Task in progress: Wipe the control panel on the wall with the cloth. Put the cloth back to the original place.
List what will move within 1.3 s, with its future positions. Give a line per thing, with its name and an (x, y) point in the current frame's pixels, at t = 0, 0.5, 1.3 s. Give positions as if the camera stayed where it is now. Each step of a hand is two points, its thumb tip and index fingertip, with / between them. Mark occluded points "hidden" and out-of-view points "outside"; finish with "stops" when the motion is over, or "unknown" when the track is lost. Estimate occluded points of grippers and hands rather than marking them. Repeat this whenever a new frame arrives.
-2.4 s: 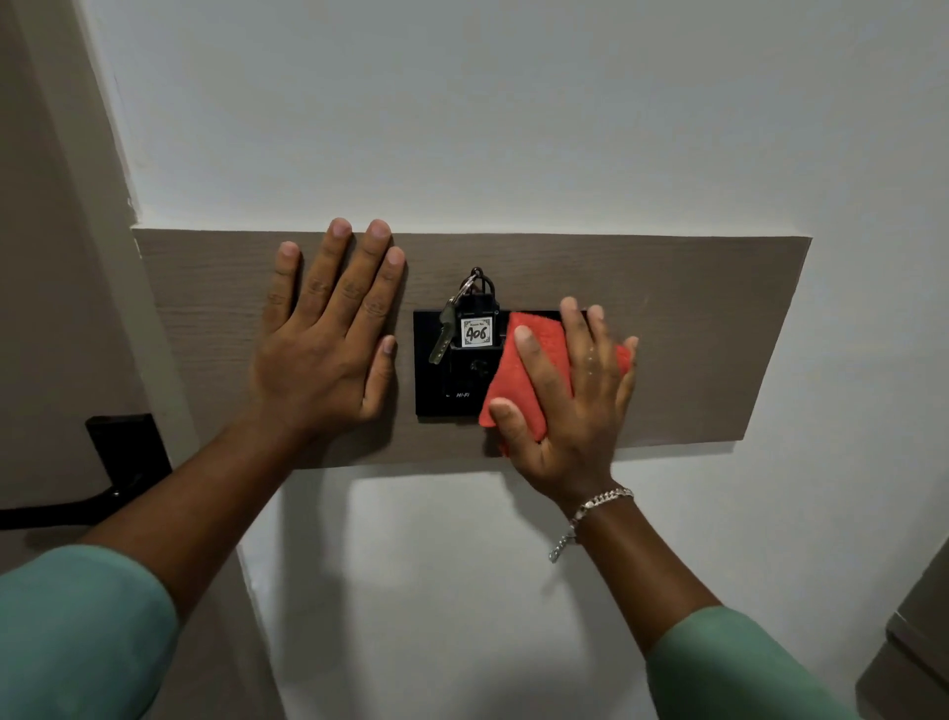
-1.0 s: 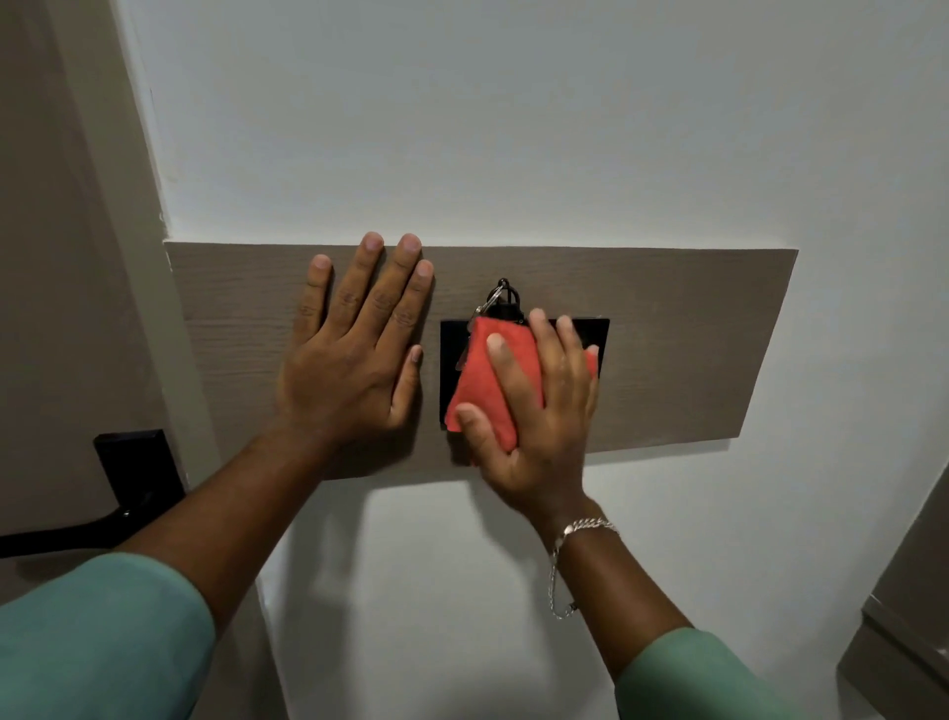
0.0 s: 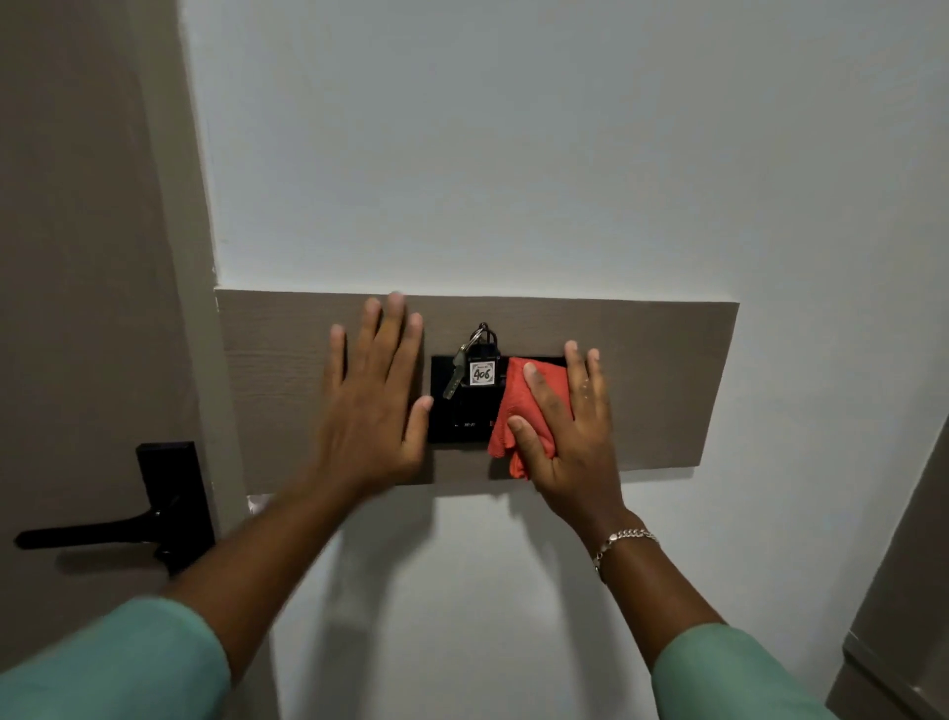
red cloth: (532, 411) (547, 447) outside
left hand: (420, 398)/(403, 318) (563, 453)/(563, 449) (941, 711)/(943, 716)
right hand: (520, 413)/(538, 363) (547, 471)/(563, 394) outside

